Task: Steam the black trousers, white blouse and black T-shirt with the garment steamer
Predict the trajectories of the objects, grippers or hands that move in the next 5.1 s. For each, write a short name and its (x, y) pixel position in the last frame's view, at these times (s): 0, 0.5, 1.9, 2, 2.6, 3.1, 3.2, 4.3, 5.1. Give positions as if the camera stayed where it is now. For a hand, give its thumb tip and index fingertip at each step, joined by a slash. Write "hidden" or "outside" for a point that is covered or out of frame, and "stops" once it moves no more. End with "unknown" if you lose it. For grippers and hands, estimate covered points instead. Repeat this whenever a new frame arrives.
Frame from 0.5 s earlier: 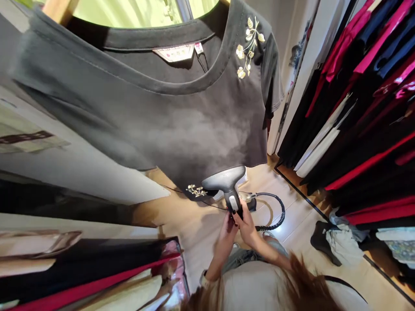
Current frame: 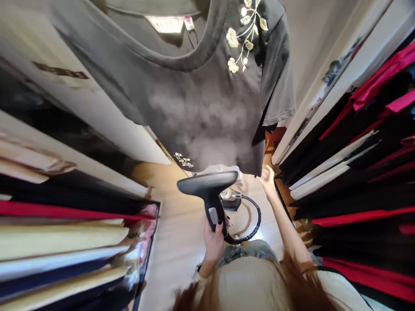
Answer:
black embroidered T-shirt: (198, 95) hidden (204, 100) (203, 101) (205, 100) (210, 97) (210, 97) (193, 96) (194, 94)
black garment steamer head: (209, 188) (142, 216) (237, 128) (239, 131) (245, 152) (250, 163) (251, 164) (247, 152) (252, 151)
left hand: (220, 219)/(221, 220) (189, 232)/(187, 238) (255, 165)/(249, 171) (256, 166)/(250, 173) (257, 178)/(251, 184) (260, 188)/(254, 192) (260, 189)/(254, 194) (259, 179)/(252, 181) (266, 180)/(257, 183)

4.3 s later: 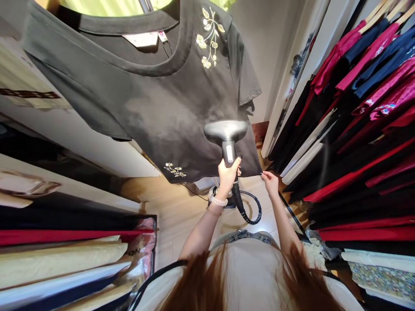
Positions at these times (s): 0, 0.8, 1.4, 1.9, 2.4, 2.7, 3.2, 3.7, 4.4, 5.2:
black embroidered T-shirt: (172, 99) (174, 97) (176, 102) (181, 101) (184, 100) (186, 100) (186, 102) (188, 107) (179, 104) (194, 98)
black garment steamer head: (226, 136) (231, 134) (235, 138) (237, 154) (235, 145) (236, 135) (240, 167) (213, 170) (246, 163) (228, 161)
left hand: (241, 157)/(236, 161) (246, 157)/(240, 161) (249, 159)/(244, 164) (248, 173)/(244, 179) (248, 164)/(244, 170) (249, 155)/(245, 163) (249, 185)/(246, 193) (225, 191)/(222, 195) (231, 182)/(225, 181) (220, 181)/(215, 180)

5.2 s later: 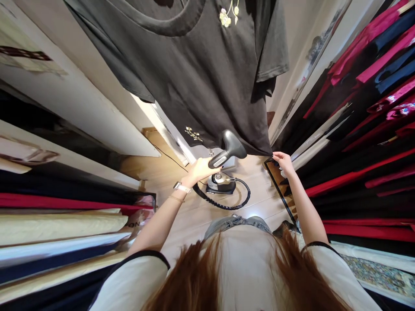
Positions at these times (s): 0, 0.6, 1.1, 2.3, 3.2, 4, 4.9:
black embroidered T-shirt: (201, 73) (205, 78) (197, 75) (154, 74) (141, 79) (197, 71) (219, 113)
black garment steamer head: (231, 148) (230, 132) (237, 149) (278, 153) (314, 114) (359, 4) hidden
left hand: (221, 167)/(216, 166) (235, 156)/(230, 162) (243, 166)/(238, 171) (242, 186)/(243, 193) (247, 58)/(250, 62) (280, 44)/(285, 43) unknown
right hand: (271, 156)/(271, 155) (264, 163)/(264, 161) (266, 154)/(266, 152) (270, 173)/(276, 176) (308, 129)/(308, 134) (339, 61)/(344, 56) unknown

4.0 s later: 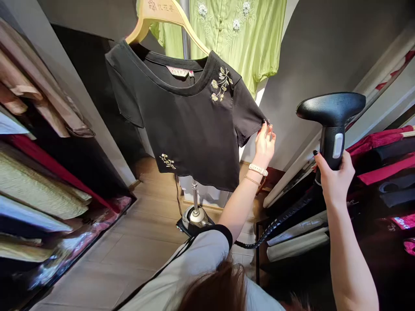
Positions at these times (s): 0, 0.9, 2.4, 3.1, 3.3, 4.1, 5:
black embroidered T-shirt: (188, 121) (173, 156) (109, 128) (184, 118) (171, 111) (158, 109) (104, 92)
black garment steamer head: (332, 117) hidden (266, 181) (282, 188) (266, 191) (162, 169) (118, 144)
light wooden hanger: (162, 13) (159, 15) outside (160, 11) (146, 4) stops
left hand: (265, 123)/(269, 124) (200, 51)/outside outside (123, 26)/outside (76, 89)/(44, 66) (11, 70)/(65, 87) outside

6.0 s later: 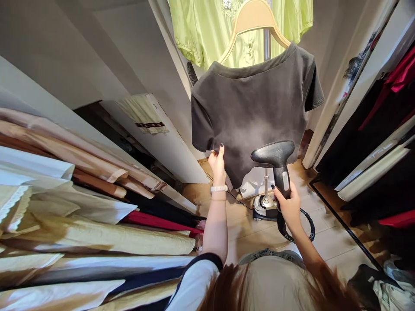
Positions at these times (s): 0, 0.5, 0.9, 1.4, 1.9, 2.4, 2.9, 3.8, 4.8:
black embroidered T-shirt: (234, 122) (236, 122) (234, 122) (239, 128) (238, 132) (238, 128) (238, 127) (240, 114) (243, 116)
black garment steamer head: (275, 158) (264, 149) (240, 133) (228, 128) (221, 124) (218, 135) (221, 136) (268, 152) (233, 168)
right hand: (274, 187)/(278, 182) (268, 180)/(273, 172) (249, 168)/(253, 162) (243, 160)/(243, 161) (234, 158)/(235, 159) (229, 164)/(230, 163) (231, 166)/(232, 160) (269, 179)/(273, 177) (241, 190)/(243, 185)

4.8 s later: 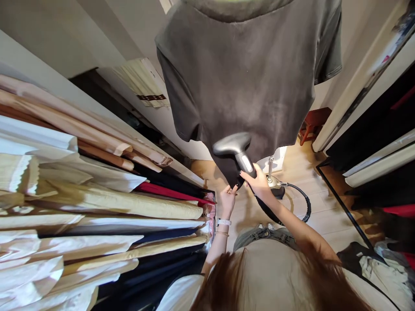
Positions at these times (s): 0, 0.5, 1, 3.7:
black embroidered T-shirt: (250, 86) (253, 85) (244, 86) (235, 98)
black garment steamer head: (234, 148) (236, 140) (230, 148) (248, 53)
left hand: (238, 185)/(237, 189) (241, 190)/(240, 196) (236, 189)/(234, 197) (260, 180)/(257, 180)
right hand: (240, 171)/(244, 166) (240, 165)/(246, 163) (237, 173)/(241, 170) (247, 106)/(257, 102)

